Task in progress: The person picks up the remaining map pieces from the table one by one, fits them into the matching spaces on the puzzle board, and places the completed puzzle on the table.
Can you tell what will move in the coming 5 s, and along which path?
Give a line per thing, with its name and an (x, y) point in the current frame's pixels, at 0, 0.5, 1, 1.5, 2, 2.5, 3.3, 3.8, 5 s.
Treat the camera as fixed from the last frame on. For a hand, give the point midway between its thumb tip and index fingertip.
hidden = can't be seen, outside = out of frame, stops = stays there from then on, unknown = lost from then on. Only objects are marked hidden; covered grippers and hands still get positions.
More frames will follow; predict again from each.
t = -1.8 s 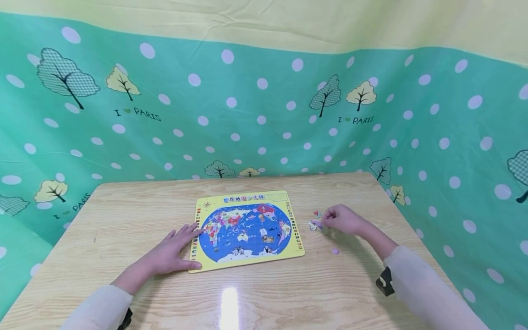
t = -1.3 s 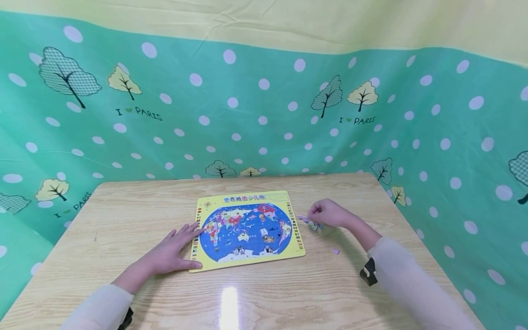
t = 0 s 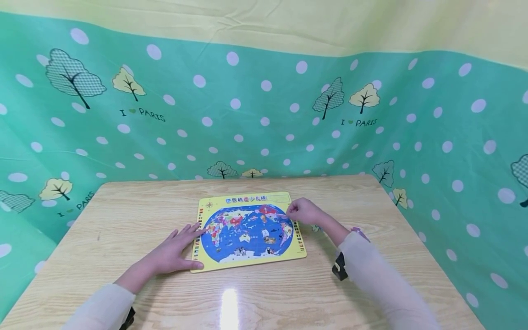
pale lavender map piece: (282, 216) (276, 215) (274, 215) stops
right hand: (284, 218) (278, 216) (275, 214) (273, 213) (273, 213) (272, 213) (265, 216) (265, 216) (285, 213)

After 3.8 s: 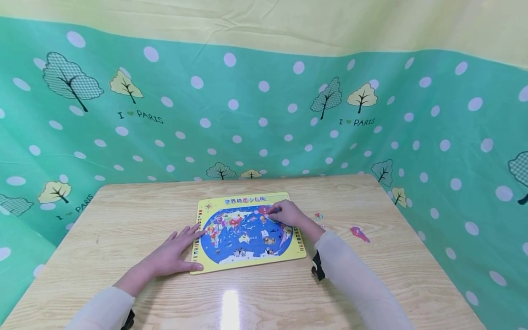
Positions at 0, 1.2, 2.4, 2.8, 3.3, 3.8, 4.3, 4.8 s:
right hand: (264, 217) (284, 214) (321, 221) (337, 224) (355, 230) (359, 235) (358, 234) (355, 232)

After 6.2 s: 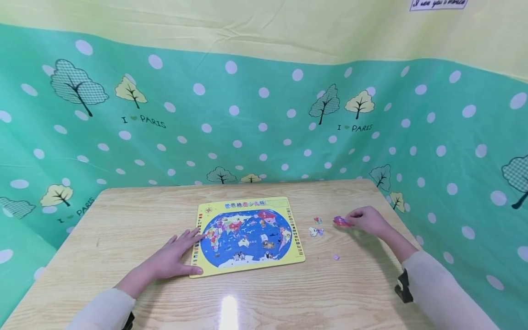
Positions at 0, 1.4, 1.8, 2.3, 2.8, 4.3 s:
large pink-red map piece: (342, 222) (319, 212) (311, 213) (303, 210) (296, 209) (271, 211)
right hand: (345, 221) (321, 211) (313, 212) (304, 210) (297, 207) (272, 208)

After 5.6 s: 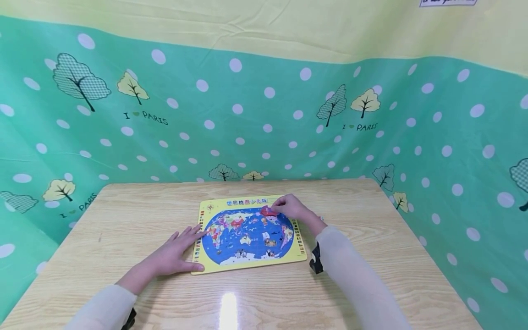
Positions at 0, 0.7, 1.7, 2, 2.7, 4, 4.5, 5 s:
right hand: (268, 209) (267, 209) (268, 211) (265, 211) (263, 213) (278, 208) (289, 210) (301, 214)

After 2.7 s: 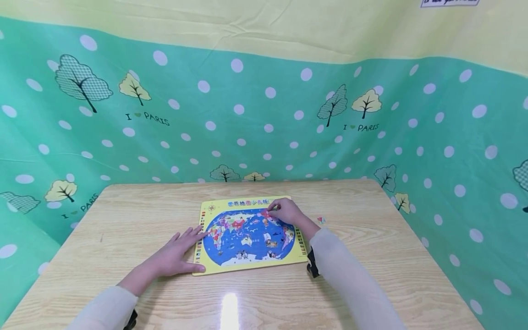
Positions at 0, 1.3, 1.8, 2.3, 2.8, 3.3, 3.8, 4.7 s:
right hand: (264, 213) (279, 209) (291, 211) (302, 215) (313, 220) (321, 227) (326, 230) (326, 233)

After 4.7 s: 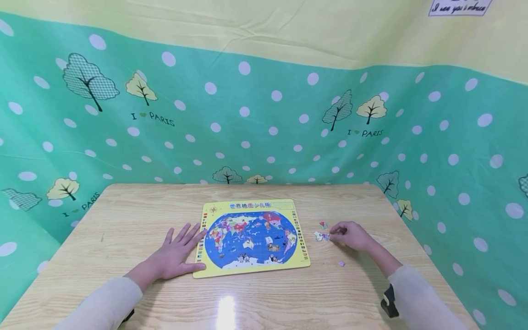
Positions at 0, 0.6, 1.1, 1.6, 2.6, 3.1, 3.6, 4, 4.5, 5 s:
tiny purple map piece: (342, 264) (342, 264) (342, 264) (341, 263) (340, 263) (332, 259) (316, 250) (306, 238) (299, 231) (292, 227)
right hand: (329, 237) (334, 250) (339, 265) (341, 267) (339, 266) (332, 260) (317, 250) (306, 239) (299, 233) (290, 230)

